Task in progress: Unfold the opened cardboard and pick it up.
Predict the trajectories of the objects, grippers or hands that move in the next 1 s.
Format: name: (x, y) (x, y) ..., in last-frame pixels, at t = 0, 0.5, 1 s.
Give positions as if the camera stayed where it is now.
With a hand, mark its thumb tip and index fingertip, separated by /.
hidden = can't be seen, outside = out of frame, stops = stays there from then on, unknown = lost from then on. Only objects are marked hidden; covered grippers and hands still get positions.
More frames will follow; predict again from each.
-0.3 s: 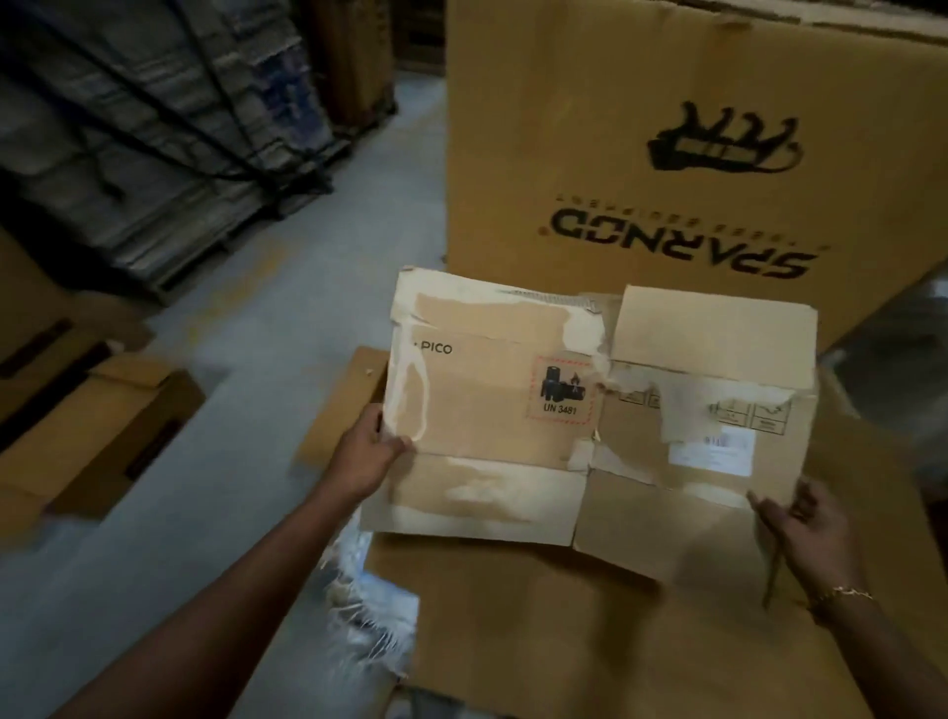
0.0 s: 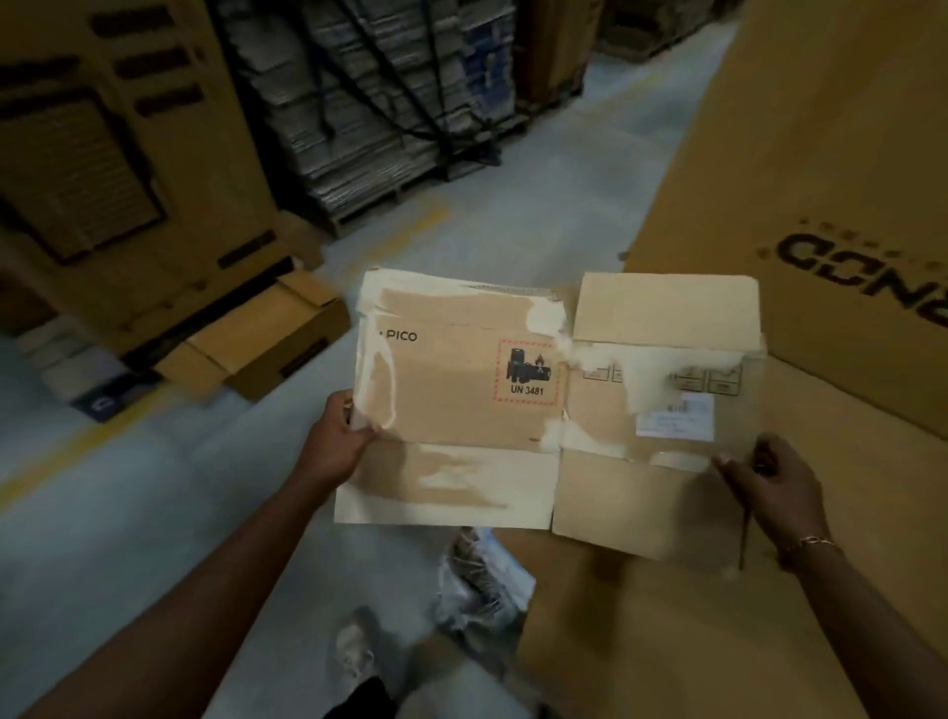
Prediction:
flattened PICO cardboard box: (561, 418) (295, 366) (281, 345)
left hand: (377, 428)/(361, 401) (131, 426)/(129, 426) (164, 395)/(157, 404)
right hand: (718, 461)/(732, 447) (416, 344)/(427, 333) (371, 315)/(374, 312)

